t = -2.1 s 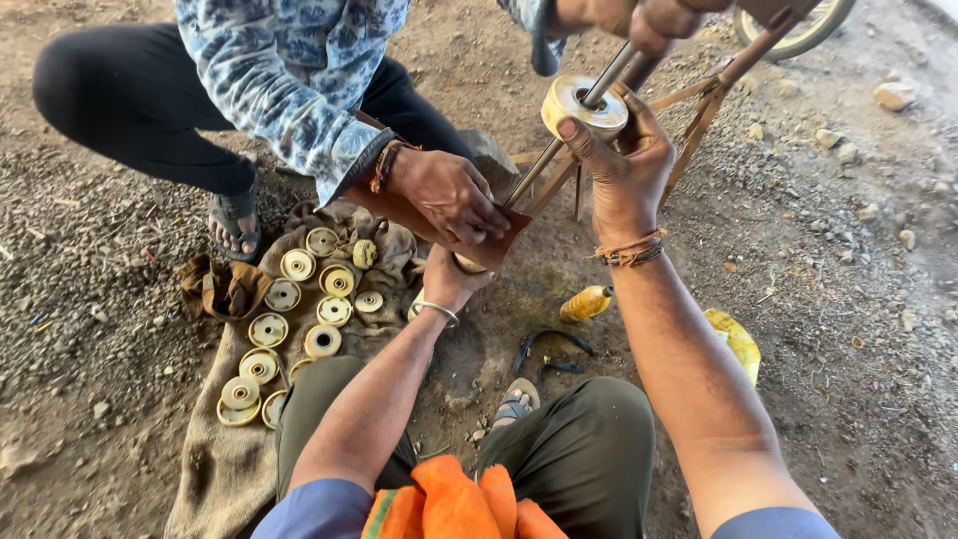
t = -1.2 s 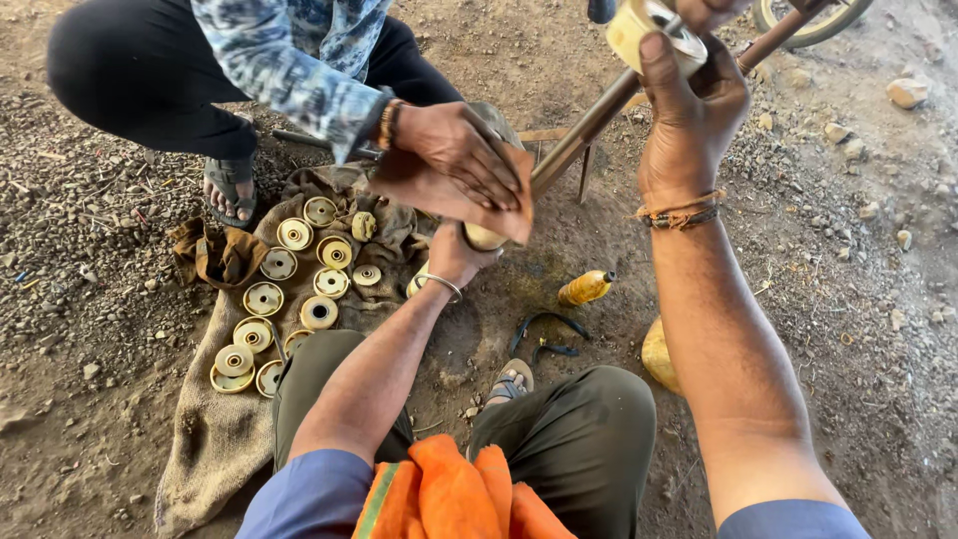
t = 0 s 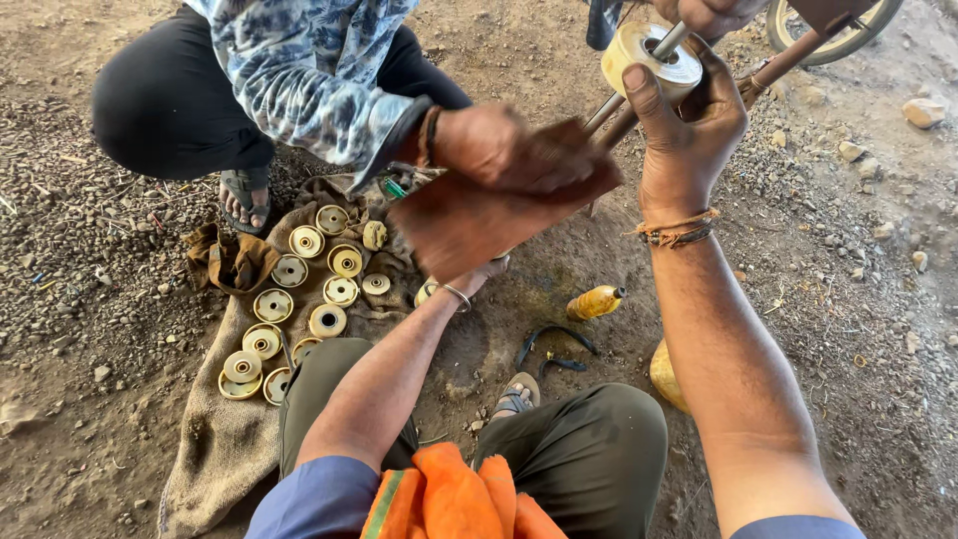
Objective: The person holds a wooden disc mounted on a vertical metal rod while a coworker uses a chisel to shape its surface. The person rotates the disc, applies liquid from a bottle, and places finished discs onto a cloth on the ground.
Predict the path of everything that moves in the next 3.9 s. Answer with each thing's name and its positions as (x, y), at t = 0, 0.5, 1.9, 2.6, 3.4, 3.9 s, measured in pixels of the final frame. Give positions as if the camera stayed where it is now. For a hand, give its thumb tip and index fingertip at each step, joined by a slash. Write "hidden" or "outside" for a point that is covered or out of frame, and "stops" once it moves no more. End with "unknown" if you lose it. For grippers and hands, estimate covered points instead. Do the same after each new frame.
cream cylindrical stack of discs on a metal rod: (486, 266) (454, 268) (494, 244) (498, 251) (491, 245) (475, 241)
cream cup-shaped disc with centre hole: (651, 63) (643, 63) (651, 77) (657, 83) (714, 18) hidden
left hand: (510, 266)/(489, 226) (510, 265)/(489, 223) (509, 263)/(480, 231) (522, 259)/(510, 227) (519, 247)/(495, 213) (507, 239)/(484, 208)
right hand: (643, 79)/(679, 41) (634, 71)/(663, 45) (634, 94)/(671, 60) (636, 98)/(675, 69) (692, 32)/(734, 8) (935, 66)/(931, 17)

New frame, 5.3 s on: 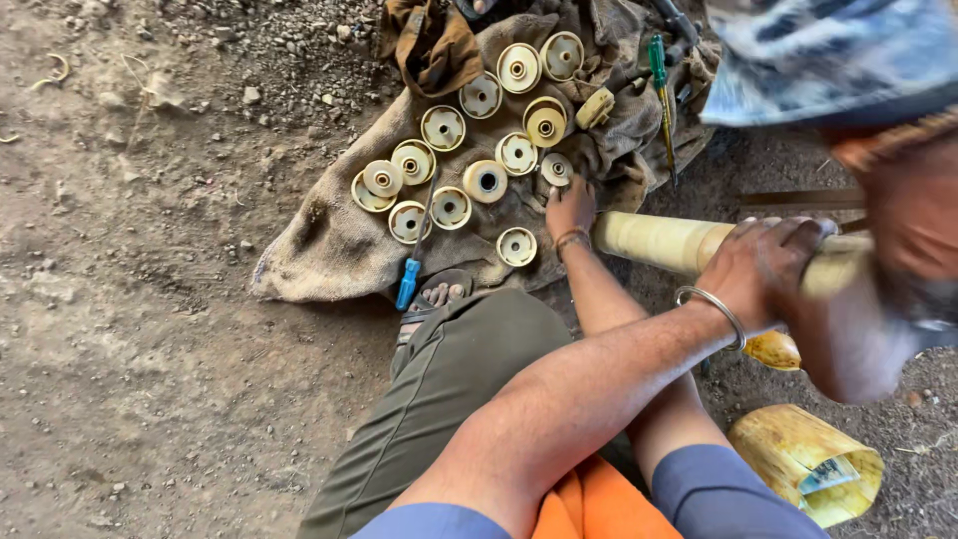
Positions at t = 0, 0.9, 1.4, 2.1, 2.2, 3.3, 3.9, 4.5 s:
cream cylindrical stack of discs on a metal rod: (726, 252) (729, 263) (721, 257) (751, 265) (762, 270) (835, 256) (833, 257) (842, 257)
cream cup-shaped disc with centre hole: (516, 247) (516, 247) (523, 241) (629, 139) (640, 134) stops
small flat cream disc with hub: (555, 169) (517, 248) (522, 240) (629, 137) (640, 133) stops
left hand: (820, 292)/(819, 231) (809, 307)/(829, 230) (823, 312)/(822, 225) (793, 322)/(821, 236) (794, 320)/(824, 235) (798, 293)/(816, 214) (785, 289)/(828, 216) (814, 278)/(839, 208)
right hand: (545, 169)/(566, 147) (498, 261)/(511, 220) (498, 242)/(545, 209) (584, 145)/(636, 110) (578, 159)/(632, 128) (816, 305)/(909, 245) (807, 289)/(894, 240) (812, 271)/(891, 241)

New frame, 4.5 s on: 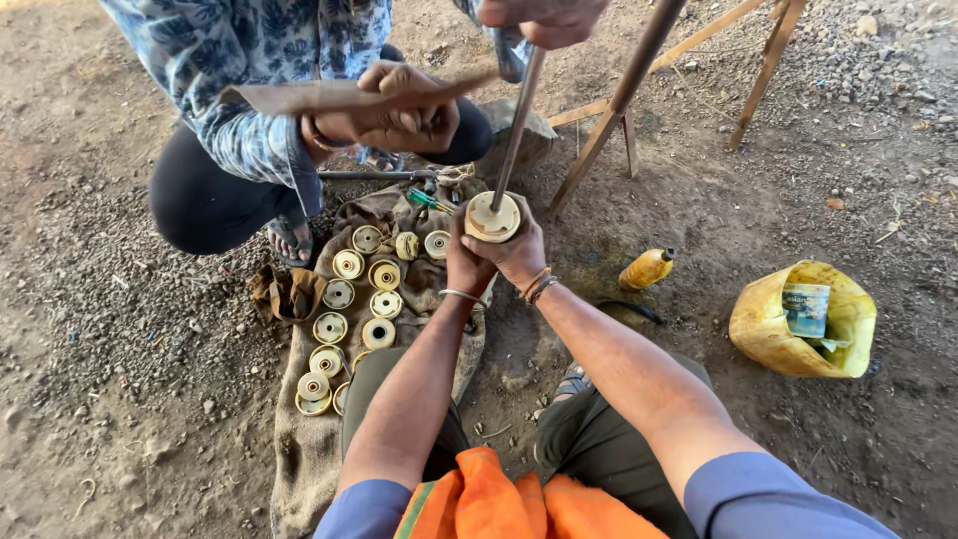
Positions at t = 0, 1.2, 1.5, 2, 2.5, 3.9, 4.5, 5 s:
left hand: (506, 236)/(477, 204) (505, 230)/(471, 206) (503, 233)/(484, 215) (510, 250)/(495, 210) (511, 230)/(489, 212) (512, 239)/(500, 219) (508, 234)/(468, 203) (518, 237)/(479, 198)
right hand: (463, 240)/(491, 199) (460, 251)/(479, 190) (466, 246)/(481, 197) (486, 247)/(481, 194) (476, 235)/(489, 186) (489, 263)/(530, 195) (512, 269)/(546, 208) (503, 266)/(534, 210)

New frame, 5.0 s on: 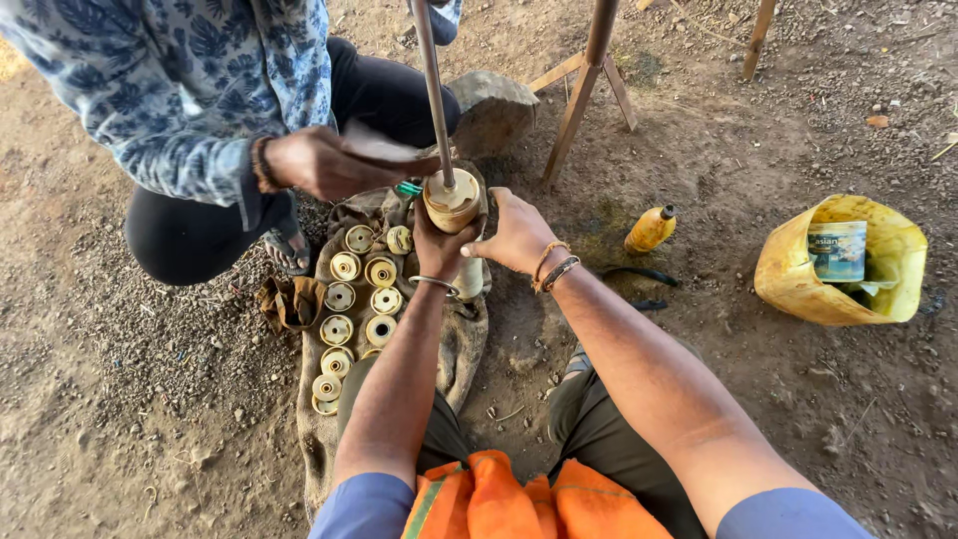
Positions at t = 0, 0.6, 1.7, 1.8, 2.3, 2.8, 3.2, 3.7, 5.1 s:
left hand: (479, 220)/(436, 185) (487, 217)/(472, 200) (481, 215)/(439, 186) (482, 218)/(437, 184) (478, 217)/(431, 185) (479, 213)/(437, 189) (475, 217)/(442, 198) (477, 216)/(440, 194) (478, 224)/(433, 194)
right hand: (464, 253)/(493, 190) (459, 250)/(481, 188) (463, 242)/(476, 180) (466, 240)/(479, 182) (462, 244)/(478, 179) (464, 240)/(475, 181) (463, 240)/(473, 183) (465, 238)/(470, 181) (459, 236)/(467, 195)

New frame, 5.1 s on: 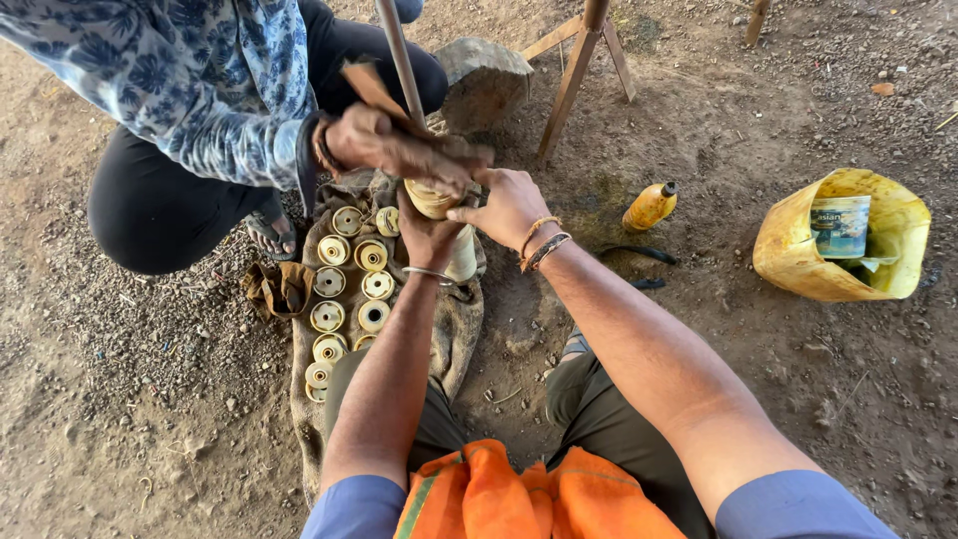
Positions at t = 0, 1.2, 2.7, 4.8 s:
left hand: (472, 205)/(423, 173) (475, 207)/(425, 180) (466, 197)/(424, 165) (450, 201)/(399, 171)
right hand: (452, 219)/(459, 174) (456, 218)/(477, 179) (483, 221)/(522, 106) unknown

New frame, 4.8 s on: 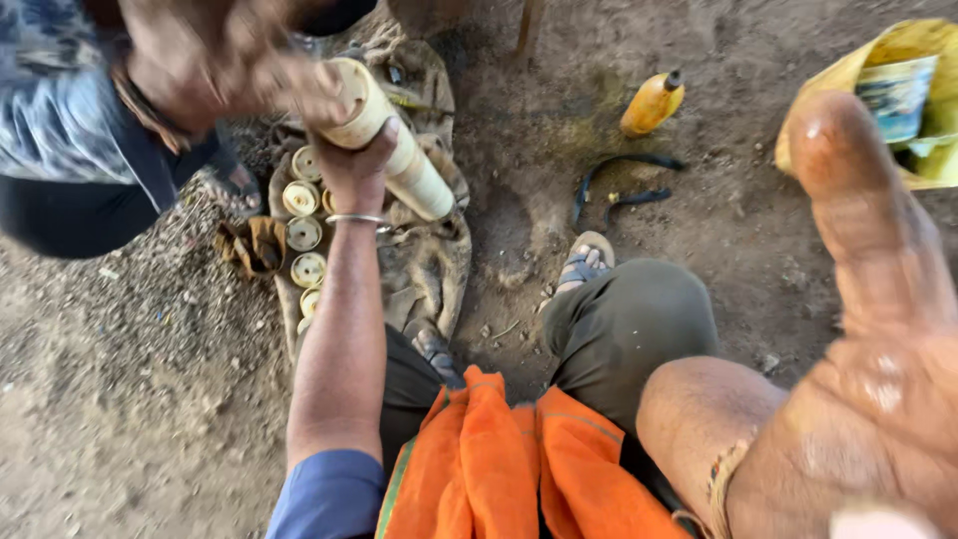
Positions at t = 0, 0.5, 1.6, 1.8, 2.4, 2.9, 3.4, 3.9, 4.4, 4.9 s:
cream cylindrical stack of discs on a metal rod: (382, 138) (371, 134) (378, 120) (375, 123) (368, 119) (370, 133) (358, 127) (360, 133) (366, 128) (363, 122)
left hand: (392, 130)/(326, 98) (396, 124)/(328, 88) (412, 126)/(352, 95) (418, 146)/(368, 89) (415, 142)/(354, 90) (418, 164)/(365, 102) (401, 139)/(336, 99) (407, 161)/(349, 94) (411, 163)/(360, 91) (411, 156)/(359, 86)

